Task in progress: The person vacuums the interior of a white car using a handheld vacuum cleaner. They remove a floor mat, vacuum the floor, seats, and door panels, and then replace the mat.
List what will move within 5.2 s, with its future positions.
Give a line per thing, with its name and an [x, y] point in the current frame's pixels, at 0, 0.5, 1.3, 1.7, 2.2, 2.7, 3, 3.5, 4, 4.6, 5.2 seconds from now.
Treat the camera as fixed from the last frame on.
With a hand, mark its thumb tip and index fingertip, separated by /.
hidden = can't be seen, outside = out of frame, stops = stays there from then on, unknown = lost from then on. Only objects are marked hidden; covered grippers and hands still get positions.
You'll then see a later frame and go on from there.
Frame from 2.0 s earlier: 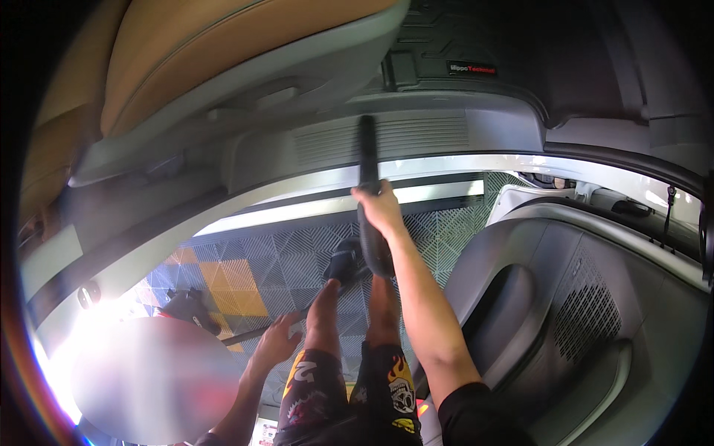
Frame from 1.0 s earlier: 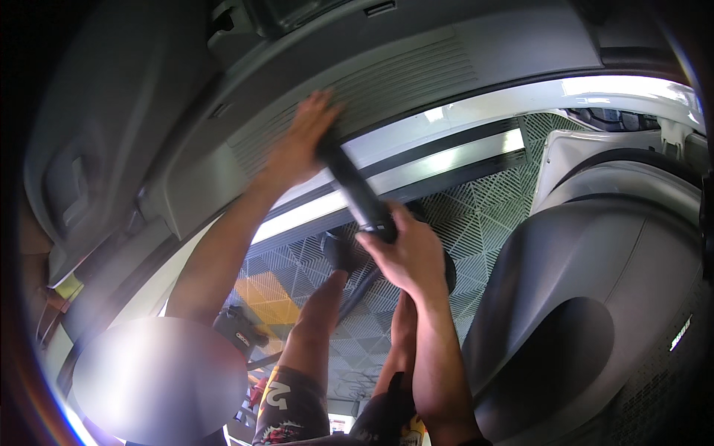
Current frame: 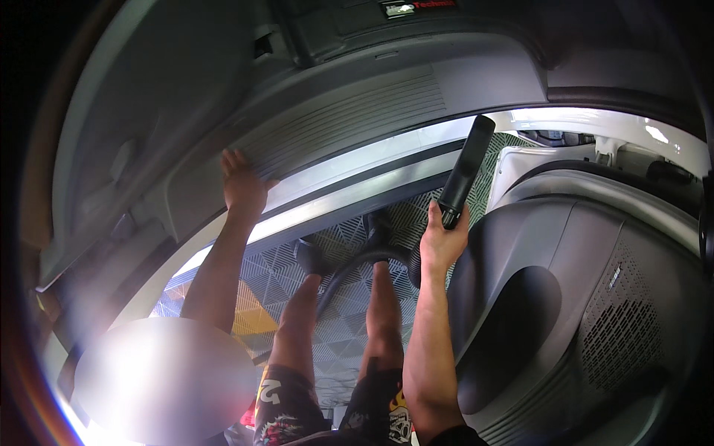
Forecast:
black vacuum crevice nozzle with hose: [466, 171] [472, 164] [451, 170] [411, 180] [349, 205] [278, 230] [246, 246] [246, 344] outside [211, 260] [180, 192]
left hand: [271, 182]/[236, 151] [273, 188]/[254, 164] [273, 189]/[255, 164] [272, 190]/[254, 166] [280, 189]/[252, 155] [259, 180]/[247, 161] [226, 277]/[230, 280] [194, 321]/[218, 305] [171, 428]/[195, 445] [259, 315]/[238, 296] [248, 356]/[250, 348]
right hand: [433, 201]/[460, 198] [440, 198]/[472, 195] [427, 208]/[453, 201] [394, 219]/[403, 218] [336, 251]/[348, 242] [263, 269]/[278, 259] [240, 280]/[249, 277] [280, 386]/[276, 361] outside [239, 302]/[250, 268] [200, 220]/[207, 177]

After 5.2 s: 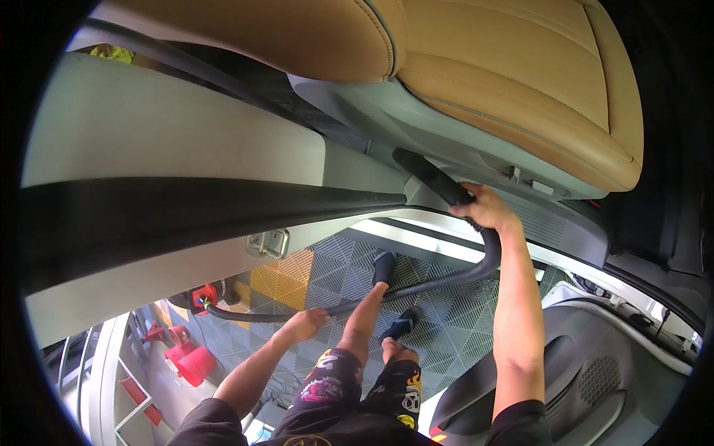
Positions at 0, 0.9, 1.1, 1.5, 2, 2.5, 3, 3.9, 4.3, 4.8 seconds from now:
black vacuum crevice nozzle with hose: [433, 177] [252, 401] [191, 356] [170, 231] [258, 114] [251, 113] [248, 113] [316, 40] [384, 67] [367, 35]
left hand: [327, 320]/[323, 314] [173, 340]/[193, 369] [127, 295]/[142, 325] [166, 190]/[176, 197] [131, 147]/[136, 135] [154, 36]/[160, 20] [154, 37]/[161, 22] [151, 41]/[158, 25] unknown
right hand: [449, 211]/[456, 187] [300, 435]/[294, 404] [230, 394]/[228, 362] [167, 264]/[173, 259] [249, 125]/[254, 132] [236, 129]/[243, 131] [232, 130]/[240, 132] [310, 49]/[316, 55] [387, 56]/[386, 64] [366, 37]/[367, 45]

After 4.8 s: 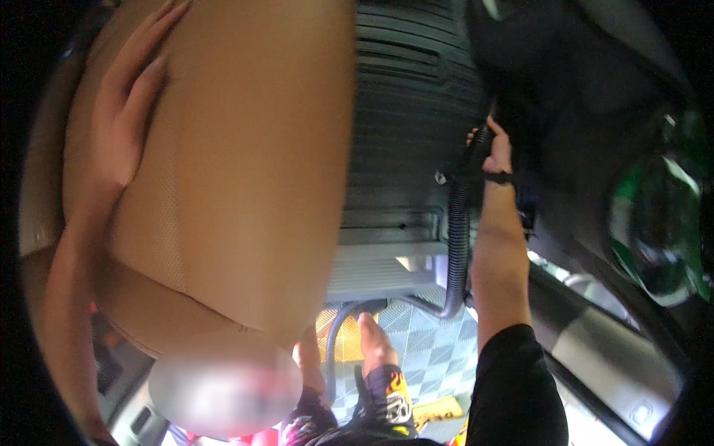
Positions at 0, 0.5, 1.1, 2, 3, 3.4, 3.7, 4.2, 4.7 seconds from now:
black vacuum crevice nozzle with hose: [489, 117] [480, 239] [436, 254] [438, 329] [361, 249] [367, 274] [342, 290] [416, 280] [315, 292]
left hand: [158, 61]/[178, 12] [169, 52]/[190, 2] [154, 52]/[173, 8] [450, 216]/[442, 223] [420, 303]/[422, 291] [289, 325]/[295, 333] [299, 324]/[303, 319] [323, 327]/[320, 312] [303, 321]/[303, 306]
right hand: [492, 122]/[484, 127] [466, 242]/[455, 244] [419, 274]/[418, 271] [427, 363]/[425, 358] [339, 288]/[355, 268] [352, 315]/[358, 299] [332, 327]/[335, 314] [411, 305]/[413, 302] [310, 325]/[315, 309]

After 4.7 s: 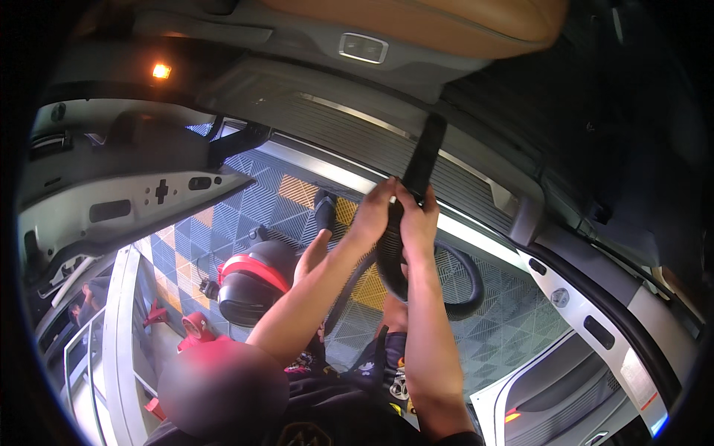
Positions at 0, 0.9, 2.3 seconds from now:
black vacuum crevice nozzle with hose: [423, 158] [321, 103] [270, 103]
left hand: [387, 188]/[391, 179] [260, 177]/[282, 181] [270, 123]/[249, 106]
right hand: [400, 188]/[407, 181] [313, 139]/[329, 125] [267, 130]/[281, 123]

